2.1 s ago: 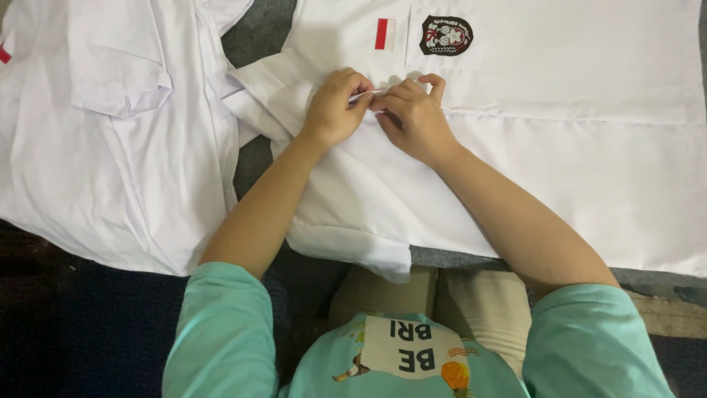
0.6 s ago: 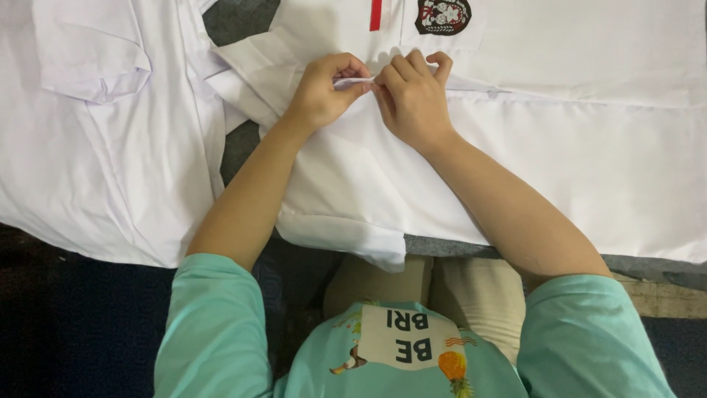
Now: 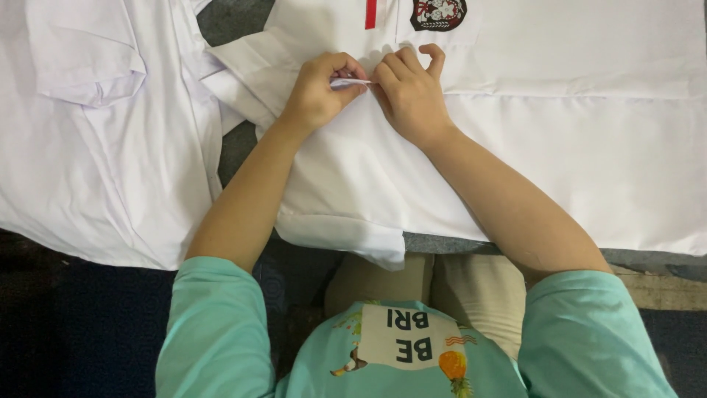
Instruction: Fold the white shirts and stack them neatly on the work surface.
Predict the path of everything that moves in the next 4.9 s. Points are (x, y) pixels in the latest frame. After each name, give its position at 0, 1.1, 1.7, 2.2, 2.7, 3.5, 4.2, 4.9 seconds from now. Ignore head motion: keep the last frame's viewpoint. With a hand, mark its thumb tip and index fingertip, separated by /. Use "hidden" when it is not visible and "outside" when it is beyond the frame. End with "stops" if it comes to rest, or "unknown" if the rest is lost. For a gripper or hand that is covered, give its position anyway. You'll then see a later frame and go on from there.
left hand: (364, 88)/(363, 80) (369, 82)/(366, 83) (366, 87)/(362, 87) (357, 80)/(359, 85) (356, 78)/(357, 81) (352, 81)/(362, 69) (361, 78)/(360, 80) (352, 78)/(342, 45)
right hand: (381, 75)/(383, 83) (376, 82)/(379, 81) (378, 84)/(377, 81) (384, 79)/(380, 81) (380, 78)/(375, 81) (372, 74)/(368, 78) (413, 63)/(406, 68) (466, 89)/(465, 85)

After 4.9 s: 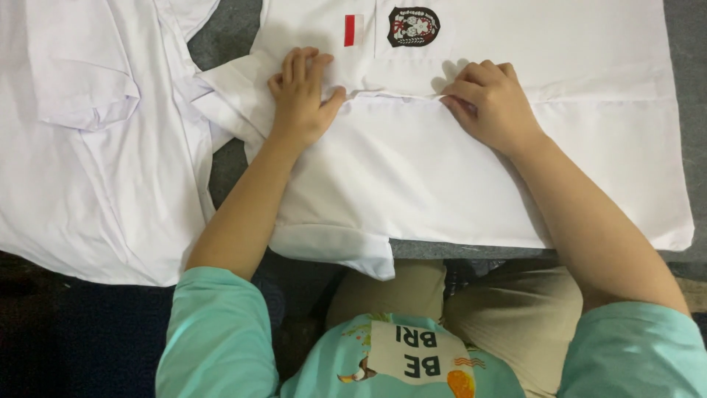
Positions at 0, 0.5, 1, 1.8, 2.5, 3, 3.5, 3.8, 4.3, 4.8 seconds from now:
white shirt with badge and flag patch: (433, 99) (428, 102) (424, 104) (423, 99) stops
left hand: (340, 93)/(329, 63) (324, 93)/(323, 62) (393, 98)/(399, 90) (395, 80)/(398, 87) (390, 84)/(394, 83) (395, 85)/(397, 86) (395, 91)/(395, 93) (397, 99)/(396, 96) (390, 99)/(394, 97) (389, 97)/(393, 98)
right hand: (447, 99)/(445, 95) (461, 102)/(453, 92) (406, 98)/(406, 97) (397, 116)/(391, 109) (399, 100)/(401, 97) (399, 93)/(409, 98) (393, 91)/(415, 89) (397, 90)/(404, 94) (404, 92)/(408, 97) (411, 87)/(405, 97)

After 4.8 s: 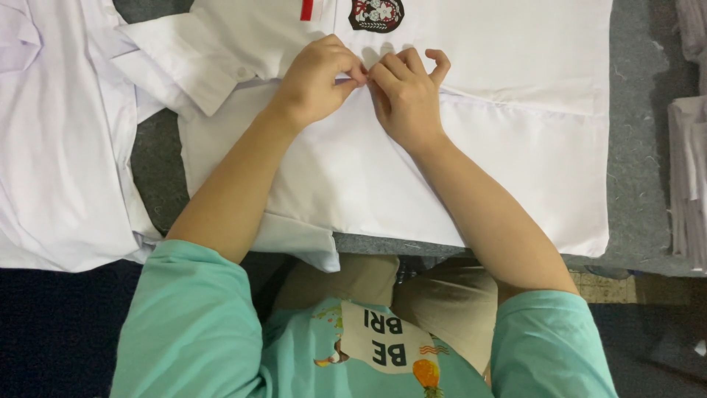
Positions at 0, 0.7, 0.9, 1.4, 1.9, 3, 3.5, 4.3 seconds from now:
left hand: (360, 82)/(363, 83) (364, 84)/(369, 85) (365, 81)/(362, 84) (363, 85)/(357, 88) (372, 87)/(385, 69) (406, 85)/(418, 79) (411, 79)/(418, 82) (411, 84)/(416, 87)
right hand: (383, 73)/(377, 84) (416, 91)/(423, 83) (457, 91)/(449, 91) (452, 94)/(461, 75) (423, 104)/(419, 98) (420, 105)/(414, 105) (422, 97)/(422, 97) (421, 91)/(436, 92)

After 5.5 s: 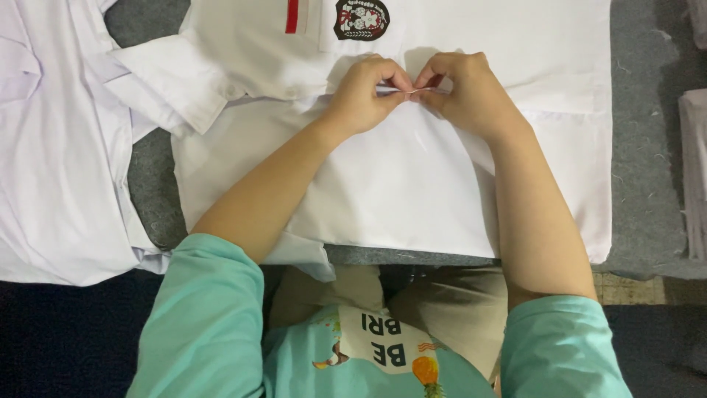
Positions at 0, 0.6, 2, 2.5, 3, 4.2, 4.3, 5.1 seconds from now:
left hand: (408, 93)/(406, 97) (414, 93)/(414, 85) (412, 84)/(412, 90) (416, 88)/(415, 94) (417, 95)/(417, 91) (413, 101)/(413, 104) (416, 99)/(412, 103) (415, 93)/(413, 98)
right hand: (413, 98)/(418, 95) (418, 95)/(442, 89) (421, 95)/(431, 106) (417, 93)/(422, 77) (429, 90)/(428, 96) (428, 106)/(427, 97) (428, 102)/(427, 98) (438, 97)/(435, 99)

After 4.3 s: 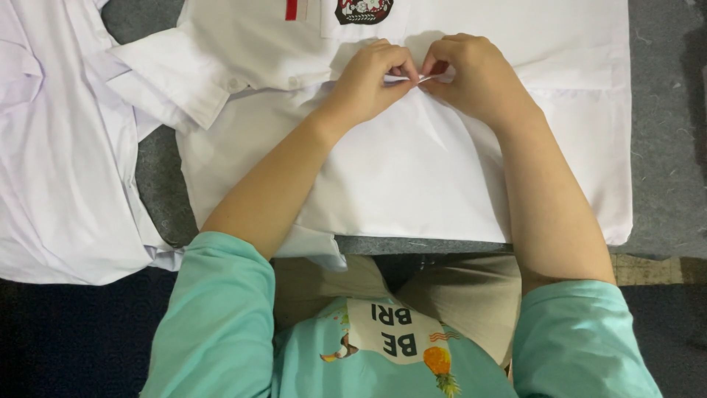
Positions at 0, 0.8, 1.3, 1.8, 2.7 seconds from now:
left hand: (416, 81)/(412, 85) (415, 74)/(412, 79) (413, 65)/(413, 69) (412, 67)/(407, 72) (419, 59)/(408, 81)
right hand: (428, 83)/(427, 79) (438, 77)/(435, 79) (427, 90)/(454, 80) (432, 90)/(430, 88) (423, 90)/(425, 87)

